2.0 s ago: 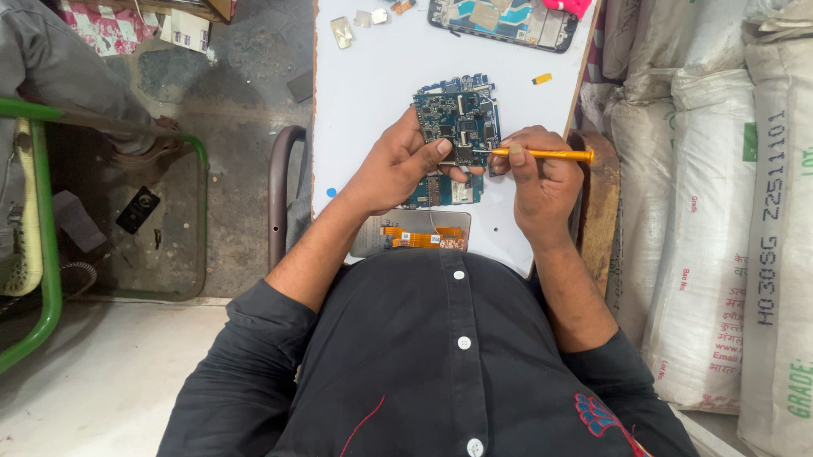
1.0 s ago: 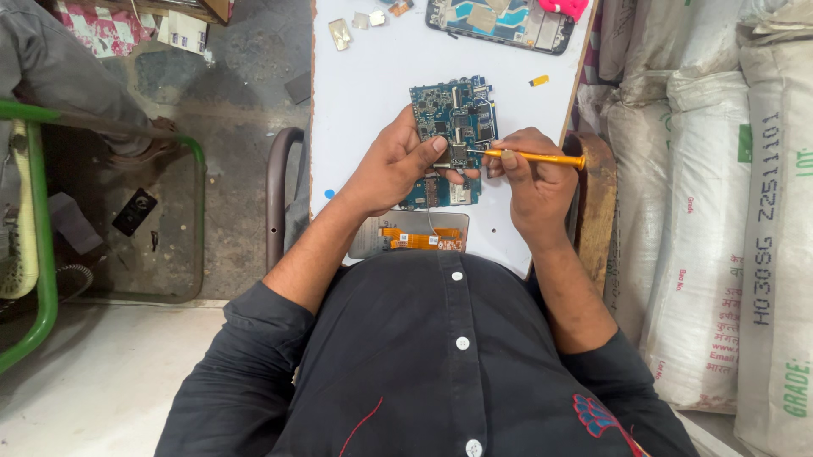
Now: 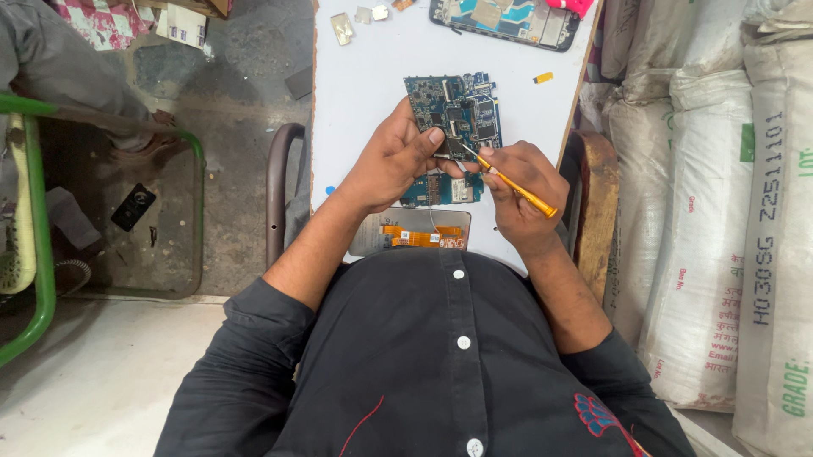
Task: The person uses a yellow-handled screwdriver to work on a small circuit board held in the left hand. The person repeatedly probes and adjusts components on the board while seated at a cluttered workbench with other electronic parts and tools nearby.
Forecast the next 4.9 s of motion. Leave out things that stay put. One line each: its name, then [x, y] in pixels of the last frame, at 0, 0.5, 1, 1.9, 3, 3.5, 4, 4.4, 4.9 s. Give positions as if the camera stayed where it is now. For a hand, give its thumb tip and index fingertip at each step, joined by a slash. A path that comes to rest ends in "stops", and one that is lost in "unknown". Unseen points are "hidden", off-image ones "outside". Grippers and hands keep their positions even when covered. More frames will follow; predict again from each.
blue-green circuit board: [442, 117] [446, 121] [442, 118] [445, 115] [438, 105] stops
yellow-handled screwdriver: [508, 180] [522, 178] [521, 183] [518, 183] [527, 177] [521, 174] [516, 176] [516, 174] [519, 170]
left hand: [441, 128]/[451, 101] [442, 135]/[457, 106] [440, 129]/[455, 108] [441, 131]/[455, 106] [429, 118]/[453, 93] [427, 116]/[451, 92] [428, 118]/[442, 88] [431, 121]/[446, 90] [434, 127]/[450, 95]
right hand: [483, 177]/[484, 150] [502, 182]/[495, 151] [500, 186]/[496, 153] [499, 175]/[494, 154] [505, 166]/[502, 147] [498, 163]/[498, 144] [493, 161]/[491, 143] [492, 162]/[493, 141] [498, 156]/[496, 144]

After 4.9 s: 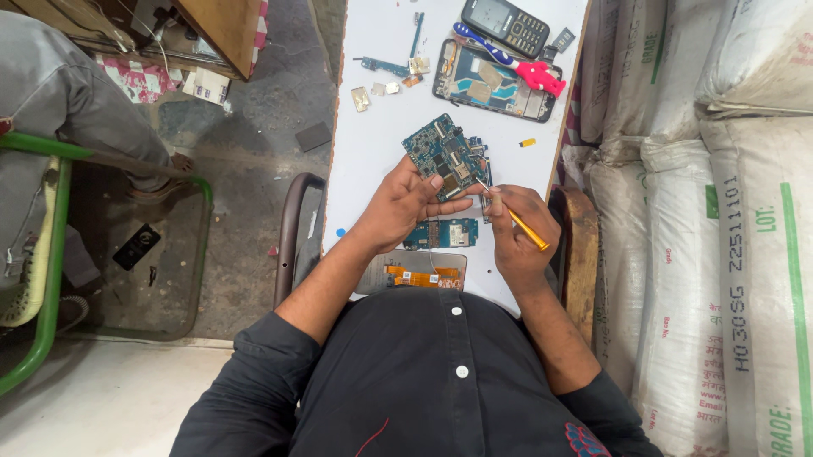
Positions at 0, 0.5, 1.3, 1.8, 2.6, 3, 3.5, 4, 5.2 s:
yellow-handled screwdriver: [512, 215] [514, 214] [525, 216] [496, 225] [486, 224] [496, 218] [499, 221] [497, 227] [495, 227]
left hand: [440, 176]/[454, 150] [443, 181]/[460, 159] [434, 172]/[455, 154] [437, 175]/[460, 159] [441, 181]/[464, 163] [437, 177]/[463, 157] [435, 174]/[458, 158] [432, 171]/[453, 151] [435, 173]/[451, 154]
right hand: [495, 202]/[492, 192] [494, 199]/[492, 193] [506, 206]/[501, 192] [474, 217]/[481, 205] [467, 213]/[470, 199] [474, 208]/[476, 199] [483, 215]/[481, 203] [487, 217]/[476, 209] [479, 216]/[474, 209]

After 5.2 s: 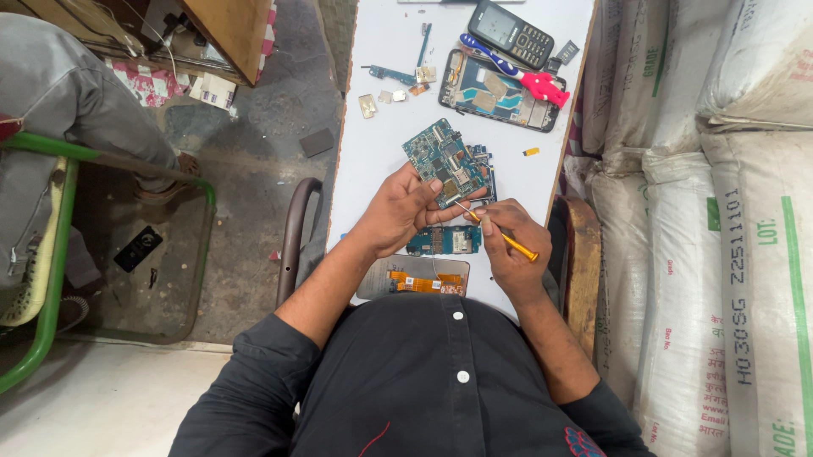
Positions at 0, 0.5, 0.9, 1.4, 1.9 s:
yellow-handled screwdriver: [497, 231] [498, 228] [496, 231] [499, 228] [528, 224]
right hand: [482, 221]/[477, 214] [481, 220]/[479, 211] [480, 220]/[478, 213] [484, 218]/[481, 209] [512, 213]/[506, 186]

